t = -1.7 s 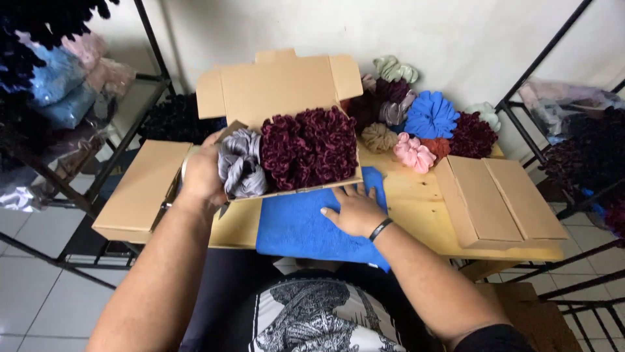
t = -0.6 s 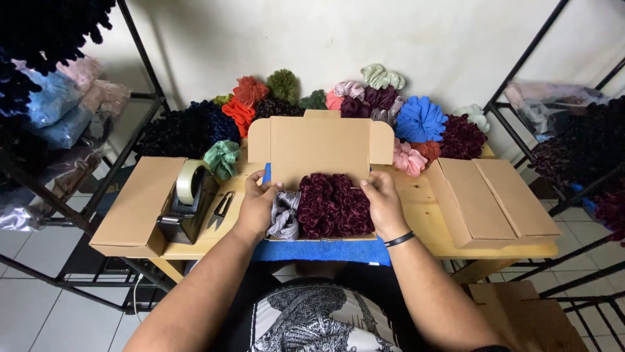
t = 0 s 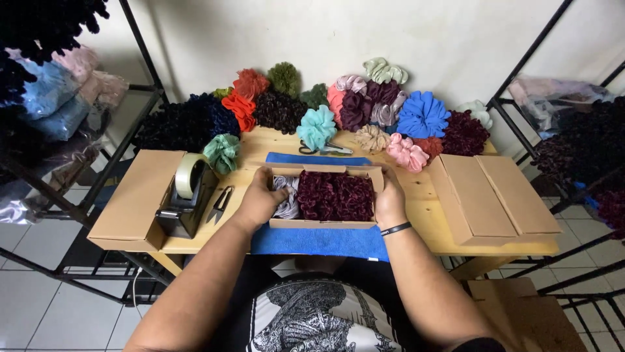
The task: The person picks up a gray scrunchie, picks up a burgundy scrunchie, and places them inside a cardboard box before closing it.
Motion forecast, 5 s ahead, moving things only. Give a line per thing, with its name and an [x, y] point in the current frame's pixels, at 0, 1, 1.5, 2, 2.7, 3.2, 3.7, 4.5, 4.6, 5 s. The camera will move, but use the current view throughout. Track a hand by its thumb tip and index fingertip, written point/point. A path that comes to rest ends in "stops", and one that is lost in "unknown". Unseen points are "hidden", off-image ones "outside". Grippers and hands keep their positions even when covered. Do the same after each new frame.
left hand: [290, 194]/[273, 170] [271, 178]/[273, 164] [269, 177]/[267, 168] [268, 167]/[265, 161] [272, 168]/[268, 154] [268, 170]/[267, 158] [272, 179]/[271, 162] [279, 174]/[268, 159] [274, 170]/[268, 164] [262, 190]/[268, 157]
right hand: [378, 173]/[373, 167] [371, 167]/[360, 163] [366, 169]/[354, 166] [368, 163]/[354, 162] [380, 166]/[378, 161] [283, 210]/[284, 210] [285, 211]/[283, 204] [285, 209]/[282, 198] [286, 208]/[281, 195] [277, 205]/[279, 193]

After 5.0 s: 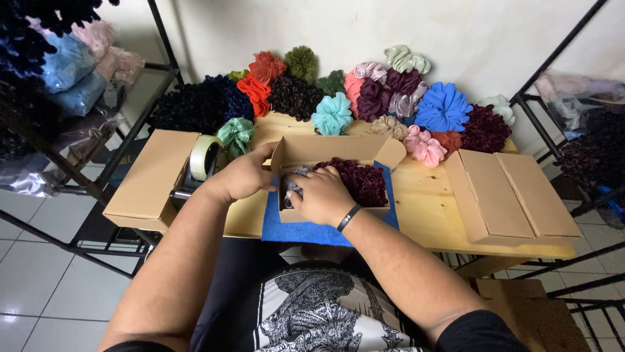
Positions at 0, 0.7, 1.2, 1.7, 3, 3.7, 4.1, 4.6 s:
gray satin scrunchie: [292, 187] [290, 187] [291, 179] [295, 177] [304, 184] [292, 186] stops
burgundy velvet scrunchie: [356, 181] [356, 181] [356, 181] [356, 181] [356, 181] [356, 181] [333, 176] [332, 173]
left hand: [276, 177]/[283, 143] [277, 179]/[282, 155] [276, 180]/[285, 153] [284, 166]/[284, 146] [286, 203]/[287, 166] [350, 221]/[359, 212] [377, 204]/[373, 181] [375, 202]/[370, 184]
right hand: [290, 192]/[292, 180] [281, 218]/[278, 181] [283, 218]/[278, 190] [281, 219]/[276, 183] [304, 230]/[294, 205] [390, 165]/[393, 174] [388, 160]/[387, 162] [387, 153]/[382, 155]

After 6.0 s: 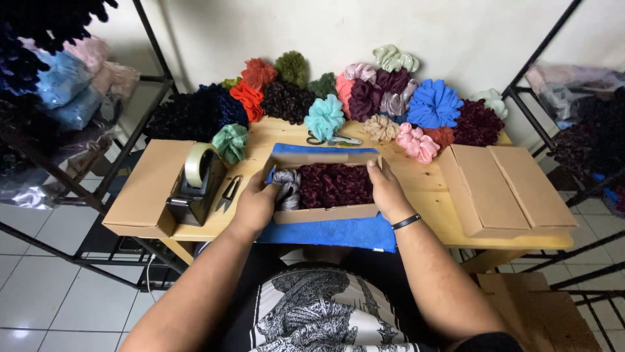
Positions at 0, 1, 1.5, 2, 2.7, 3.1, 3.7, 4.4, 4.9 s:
left hand: [281, 184]/[271, 169] [282, 170]/[277, 151] [275, 170]/[275, 156] [285, 165]/[278, 156] [285, 190]/[278, 167] [289, 190]/[274, 174] [284, 195]/[272, 168] [266, 182]/[276, 168] [282, 206]/[285, 177]
right hand: [367, 156]/[370, 151] [380, 155]/[377, 148] [280, 205]/[288, 202] [283, 200]/[288, 194] [395, 168]/[411, 150] [373, 159]/[376, 158] [370, 166]/[369, 154] [387, 179]/[374, 163] [376, 198]/[367, 179]

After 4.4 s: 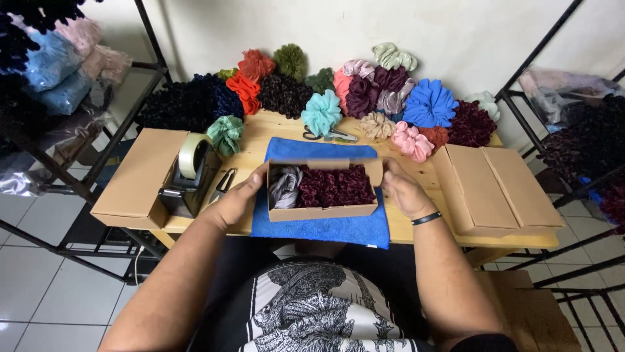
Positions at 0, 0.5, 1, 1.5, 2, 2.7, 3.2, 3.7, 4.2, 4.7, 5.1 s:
left hand: [262, 174]/[272, 160] [278, 199]/[282, 170] [295, 193]/[294, 176] [296, 194]/[293, 177] [294, 205]/[295, 185] [275, 199]/[285, 174] [286, 205]/[290, 187] [322, 211]/[322, 195] [319, 201]/[320, 188] [320, 198]/[318, 190] [325, 207]/[321, 190]
right hand: [384, 174]/[371, 159] [372, 194]/[363, 174] [342, 217]/[339, 199] [313, 211]/[324, 196] [352, 199]/[345, 185] [351, 202]/[350, 184] [350, 202]/[348, 187] [349, 202]/[351, 185] [345, 202]/[352, 184] [339, 197]/[350, 186] [338, 202]/[341, 185]

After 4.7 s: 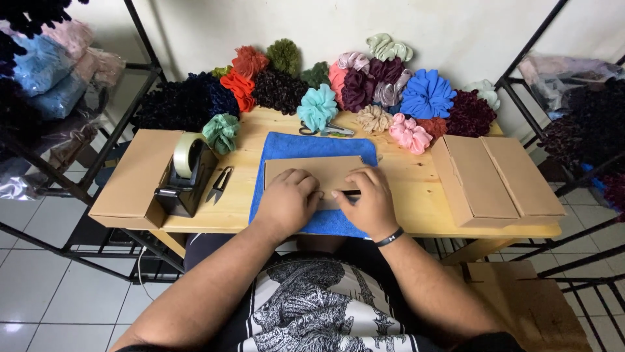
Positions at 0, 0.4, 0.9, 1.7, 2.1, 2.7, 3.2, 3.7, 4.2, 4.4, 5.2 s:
left hand: [318, 194]/[315, 186] [323, 202]/[319, 186] [320, 193]/[318, 184] [311, 200]/[311, 185] [314, 202]/[314, 189] [311, 195]/[311, 185] [297, 194]/[300, 188] [301, 193]/[300, 186] [306, 189]/[302, 183] [305, 189]/[300, 183] [306, 197]/[302, 195]
right hand: [336, 192]/[347, 181] [335, 198]/[338, 181] [342, 187]/[348, 175] [340, 185]/[341, 181] [339, 188]/[342, 186] [338, 186]/[341, 182] [331, 191]/[329, 186] [323, 189]/[326, 184] [320, 202]/[319, 195] [320, 204]/[318, 195] [329, 194]/[319, 186]

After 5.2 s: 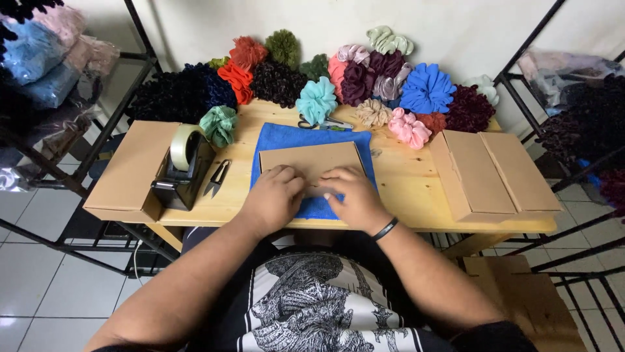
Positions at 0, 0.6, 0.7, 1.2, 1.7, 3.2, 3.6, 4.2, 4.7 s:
cardboard box with tuck-in lid: [311, 168] [315, 167] [313, 167] [304, 182] [307, 173] [327, 202] [317, 215] [324, 207] [493, 152]
left hand: [305, 191]/[301, 189] [281, 180]/[254, 148] [276, 179]/[253, 146] [264, 170]/[240, 159] [293, 179]/[288, 166] [295, 214]/[274, 177] [259, 182]/[265, 174] [263, 198]/[272, 178] [259, 187]/[257, 170]
right hand: [329, 189]/[319, 180] [353, 182]/[374, 157] [351, 190]/[380, 156] [330, 239]/[351, 177] [325, 237]/[353, 181] [367, 210]/[371, 183] [362, 236]/[357, 230] [371, 257]/[374, 211] [485, 196]/[521, 182]

